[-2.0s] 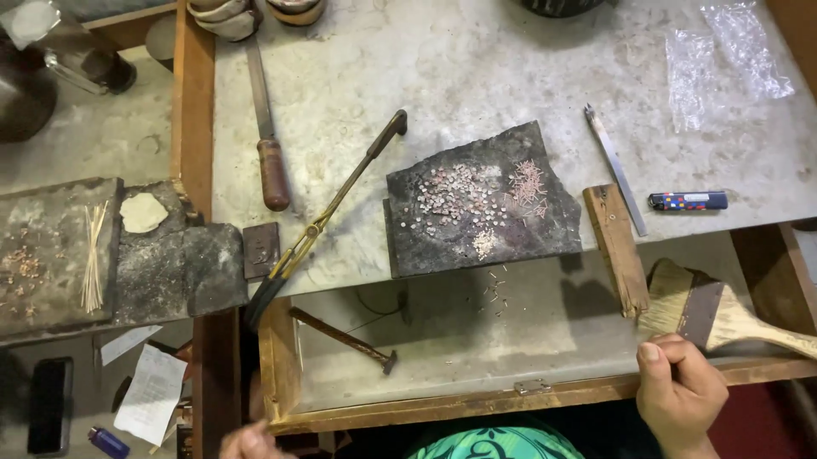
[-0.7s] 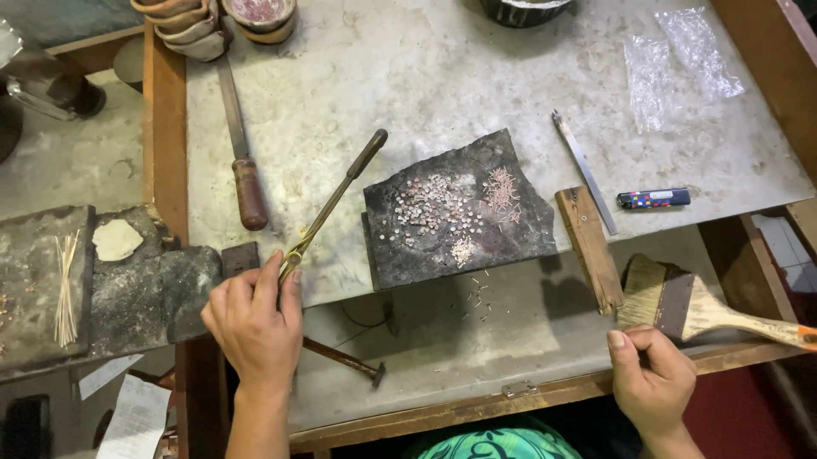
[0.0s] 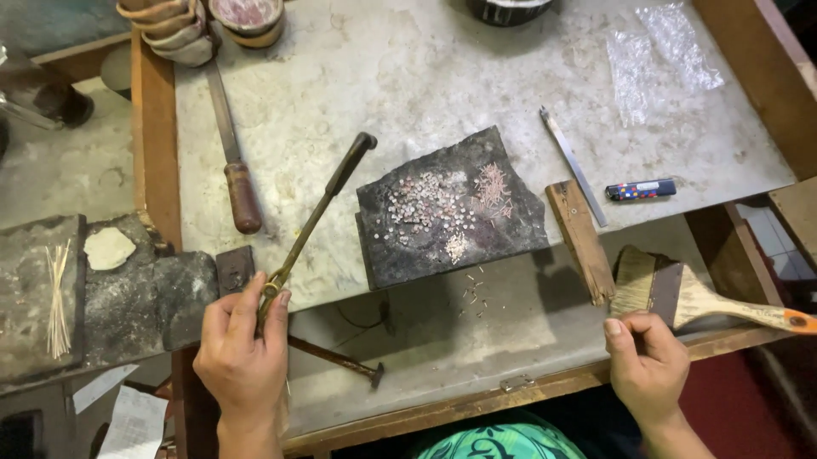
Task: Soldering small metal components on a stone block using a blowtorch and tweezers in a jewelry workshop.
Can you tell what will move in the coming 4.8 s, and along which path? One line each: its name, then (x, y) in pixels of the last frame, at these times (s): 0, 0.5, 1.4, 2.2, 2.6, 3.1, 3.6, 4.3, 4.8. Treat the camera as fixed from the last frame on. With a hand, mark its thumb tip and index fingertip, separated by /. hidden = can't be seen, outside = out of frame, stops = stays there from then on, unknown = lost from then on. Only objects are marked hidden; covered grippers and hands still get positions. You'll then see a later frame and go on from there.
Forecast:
brass blowtorch: (310, 222) (312, 226) (342, 260) (349, 318) (335, 302) (294, 239) (327, 225) (329, 218) (330, 229)
blue patterned lighter: (641, 190) (641, 190) (645, 224) (434, 277) (419, 332) (656, 157) (662, 157) (669, 156) (669, 156)
long steel tweezers: (573, 166) (573, 166) (573, 166) (573, 166) (573, 166) (573, 166) (593, 138) (693, 269) (629, 306)
left hand: (283, 295)/(260, 275) (279, 292)/(261, 269) (297, 319)/(283, 304) (294, 365)/(280, 351) (274, 358)/(260, 345) (234, 293)/(223, 286) (271, 270)/(263, 264) (275, 271)/(270, 265) (268, 280)/(267, 273)
right hand: (613, 324)/(615, 342) (656, 280)/(664, 268) (639, 235)/(640, 215) (449, 235)/(434, 290) (428, 302)/(404, 335) (650, 160)/(656, 145) (599, 149)/(607, 164) (726, 303)/(706, 271) (593, 303)/(597, 283)

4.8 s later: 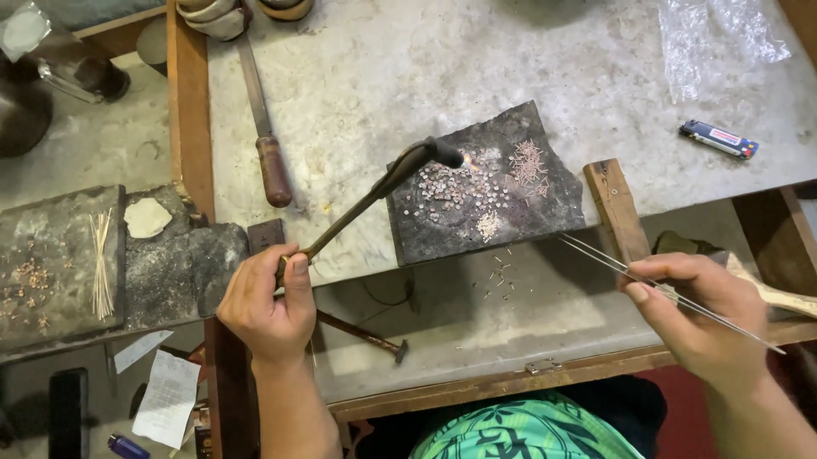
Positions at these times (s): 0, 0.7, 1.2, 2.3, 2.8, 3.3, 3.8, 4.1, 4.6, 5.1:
brass blowtorch: (357, 209) (369, 221) (388, 229) (396, 223) (394, 224) (395, 226) (405, 231) (403, 230) (412, 230) (417, 231)
long steel tweezers: (670, 295) (612, 247) (619, 246) (596, 260) (593, 259) (593, 259) (608, 260) (599, 257) (615, 251) (613, 249)
left hand: (299, 256)/(296, 250) (306, 253)/(302, 250) (326, 256)/(320, 251) (331, 255)/(324, 246) (331, 256)/(323, 248) (330, 259)/(323, 250) (343, 258)/(336, 250) (337, 258)/(332, 250) (351, 256)/(344, 248) (356, 255)/(350, 247)
right hand: (630, 291)/(634, 270) (580, 253)/(591, 243) (586, 254)/(593, 244) (563, 270)/(569, 262) (560, 274)/(567, 261) (563, 269)/(568, 261) (576, 269)/(583, 259) (570, 267)/(577, 257) (590, 255)/(597, 251) (590, 252)/(597, 248)

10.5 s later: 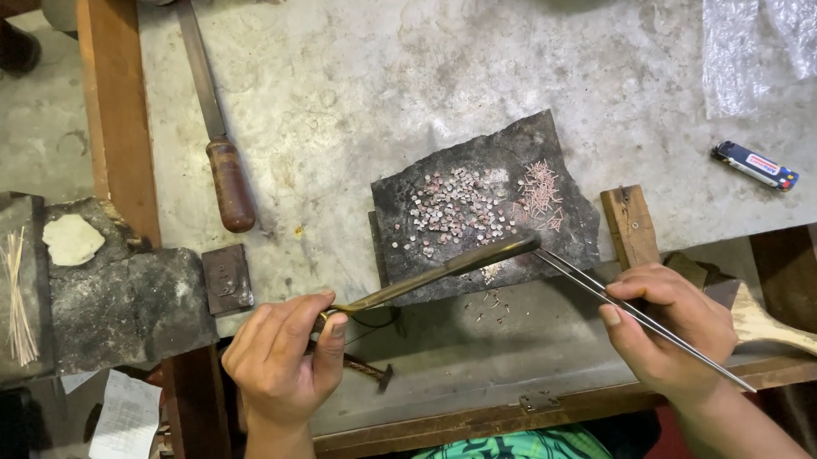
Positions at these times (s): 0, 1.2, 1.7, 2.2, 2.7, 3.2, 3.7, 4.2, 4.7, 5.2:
long steel tweezers: (646, 320) (645, 317) (642, 317) (658, 322) stops

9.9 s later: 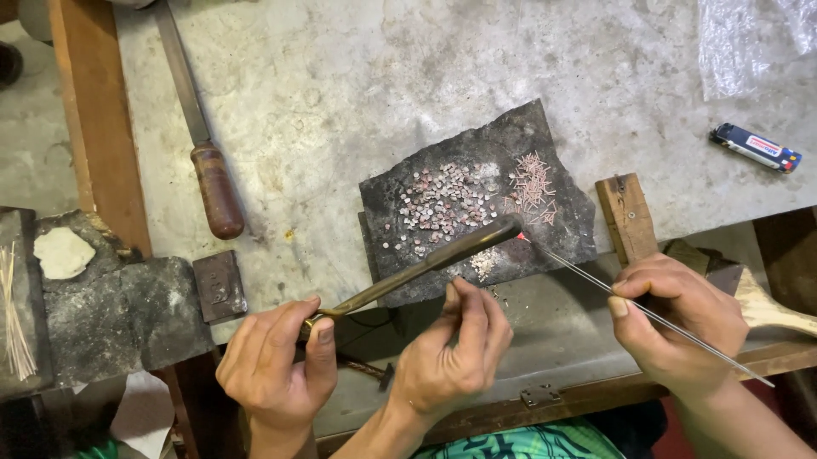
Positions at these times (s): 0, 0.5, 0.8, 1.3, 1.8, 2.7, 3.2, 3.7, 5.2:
brass blowtorch: (406, 274) (383, 259) (376, 258) (374, 259) (369, 256) (352, 254) (348, 252) (348, 253) (340, 256)
long steel tweezers: (660, 319) (654, 319) (655, 313) (658, 314) (655, 309) (569, 369) (540, 369) (552, 356) (578, 376)
tiny copper stud: hidden hidden (441, 280) (441, 280) (441, 280) (441, 280) (441, 280) (445, 278) (501, 317)
left hand: (323, 322)/(317, 303) (307, 320)/(299, 303) (301, 320)/(294, 301) (303, 321)/(294, 301) (297, 319)/(290, 300) (280, 316)/(275, 298) (274, 317)/(269, 299) (274, 317)/(269, 299) (270, 319)/(264, 303)
right hand: (611, 293)/(622, 293) (610, 297)/(622, 292) (618, 296)/(627, 291) (622, 299)/(630, 290) (624, 297)/(634, 285) (530, 360)/(541, 337) (514, 352)/(515, 345) (521, 343)/(527, 330) (594, 414)/(590, 400)

